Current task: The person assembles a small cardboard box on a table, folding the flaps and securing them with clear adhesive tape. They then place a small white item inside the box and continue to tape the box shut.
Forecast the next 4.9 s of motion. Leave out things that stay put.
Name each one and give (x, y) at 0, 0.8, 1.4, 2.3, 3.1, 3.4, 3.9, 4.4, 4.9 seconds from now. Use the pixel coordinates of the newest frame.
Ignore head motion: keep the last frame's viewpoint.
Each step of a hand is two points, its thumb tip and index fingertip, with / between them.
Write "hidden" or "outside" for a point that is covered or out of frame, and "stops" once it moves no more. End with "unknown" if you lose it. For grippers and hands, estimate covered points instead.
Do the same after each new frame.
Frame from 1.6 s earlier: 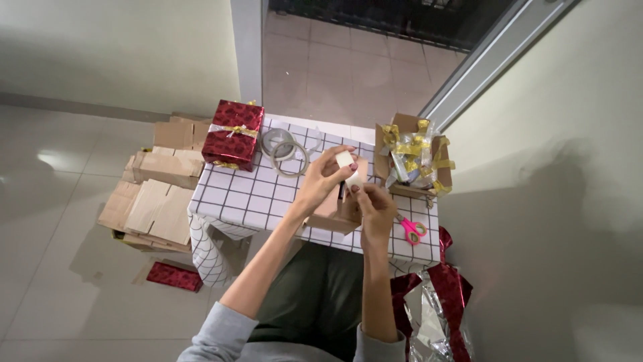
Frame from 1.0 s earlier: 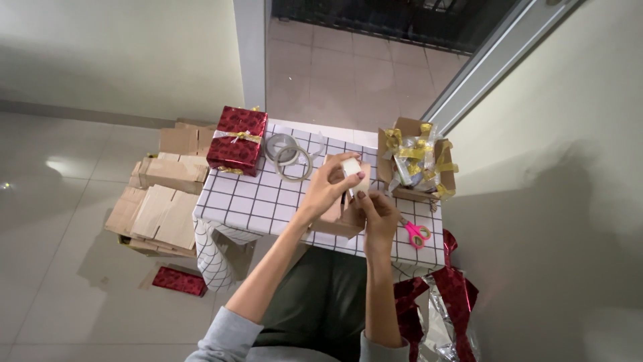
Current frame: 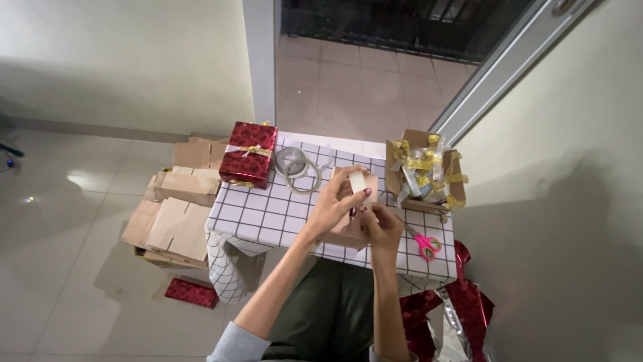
left hand: (375, 193)/(369, 166) (369, 183)/(365, 164) (370, 191)/(369, 162) (360, 180)/(353, 155) (361, 179)/(351, 155) (361, 179)/(349, 157) (359, 179)/(348, 159) (360, 176)/(350, 159) (360, 172)/(352, 159)
right hand: (360, 209)/(360, 205) (359, 208)/(364, 202) (362, 202)/(369, 196) (362, 203)/(367, 190) (358, 199)/(361, 192) (357, 197)/(357, 193) (360, 197)/(359, 193) stops

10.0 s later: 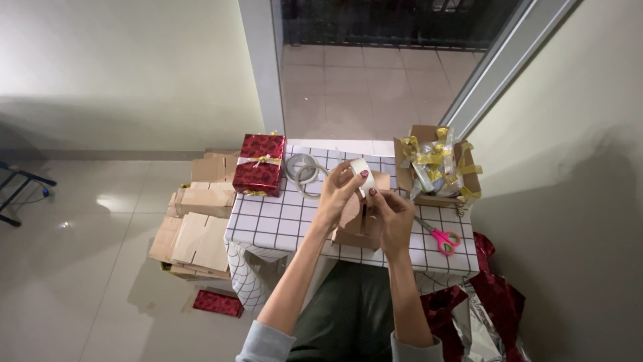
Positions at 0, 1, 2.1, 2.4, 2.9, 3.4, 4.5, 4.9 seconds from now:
roll of pale adhesive tape: (363, 177) (362, 181) (361, 178) (362, 179) (362, 180) (367, 181) (386, 187) (384, 180)
left hand: (364, 175)/(354, 162) (363, 173)/(353, 161) (369, 175)/(356, 161) (370, 176)/(356, 161) (368, 176)/(354, 162) (289, 176)/(286, 172) (261, 211)/(238, 201) (261, 208)/(240, 198)
right hand: (370, 191)/(368, 191) (374, 192)/(371, 191) (372, 196)/(372, 189) (370, 197)/(373, 189) (373, 199)/(374, 191) (370, 193)/(370, 194) (384, 205)/(387, 201) (381, 198)/(385, 194)

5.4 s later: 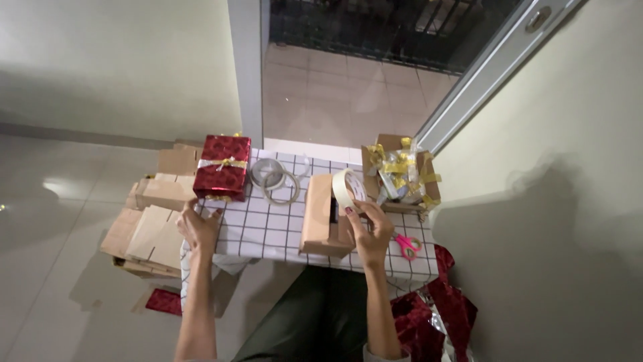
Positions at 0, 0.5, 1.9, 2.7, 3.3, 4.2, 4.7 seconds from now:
roll of pale adhesive tape: (349, 190) (344, 187) (342, 177) stops
left hand: (218, 213)/(197, 201) (220, 215)/(196, 205) (344, 185)/(344, 190) (341, 181)/(340, 191) (343, 185)/(342, 196) (339, 179)/(342, 186) (342, 180)/(343, 193)
right hand: (348, 210)/(353, 206) (341, 207)/(345, 201) (342, 197)/(346, 191) (345, 198)/(348, 187) (344, 202)/(348, 194) (343, 197)/(348, 187) (349, 204)/(354, 194)

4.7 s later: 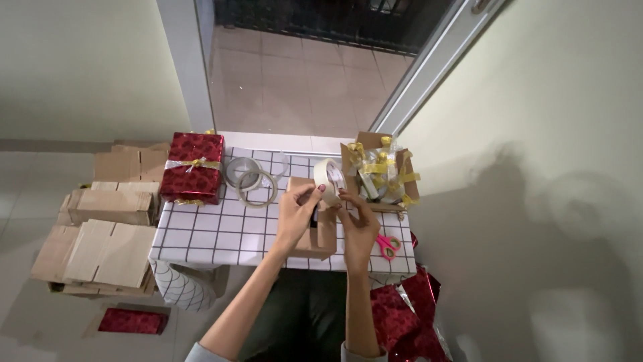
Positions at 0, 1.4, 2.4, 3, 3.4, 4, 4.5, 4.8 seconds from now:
left hand: (327, 183)/(328, 195) (333, 192)/(325, 185) (335, 197)/(335, 186) (336, 200)/(332, 188) (336, 205)/(332, 191) (339, 208)/(333, 195) (336, 204)/(331, 189) (337, 202)/(331, 189)
right hand: (334, 207)/(340, 197) (337, 195)/(345, 187) (340, 195)/(341, 181) (339, 192)/(344, 189) (349, 191)/(347, 191) (351, 191)/(349, 195) (350, 195)/(357, 187) (357, 197)/(367, 185)

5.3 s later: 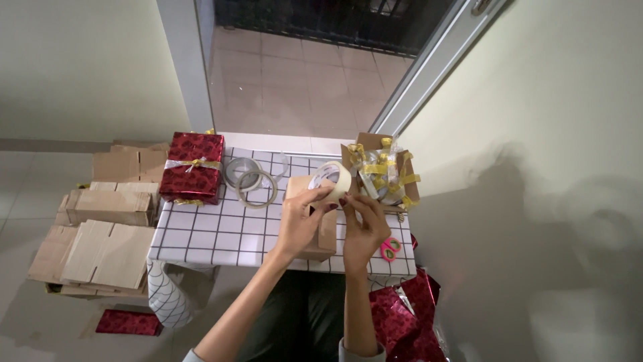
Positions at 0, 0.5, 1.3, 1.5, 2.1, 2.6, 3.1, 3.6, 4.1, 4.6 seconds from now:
left hand: (337, 205)/(334, 189) (338, 207)/(335, 192) (333, 208)/(332, 195) (335, 208)/(333, 196) (335, 210)/(333, 198) (335, 211)/(333, 198) (337, 209)/(334, 197) (336, 209)/(333, 196) (337, 214)/(335, 199) (279, 163)/(279, 156)
right hand: (340, 199)/(347, 196) (347, 196)/(350, 196) (351, 194)/(347, 198) (350, 196)/(347, 199) (346, 198)/(347, 199) (403, 229)/(409, 225) (410, 255)/(411, 257) (412, 255)/(413, 250) (341, 203)/(351, 179) (337, 197)/(347, 180)

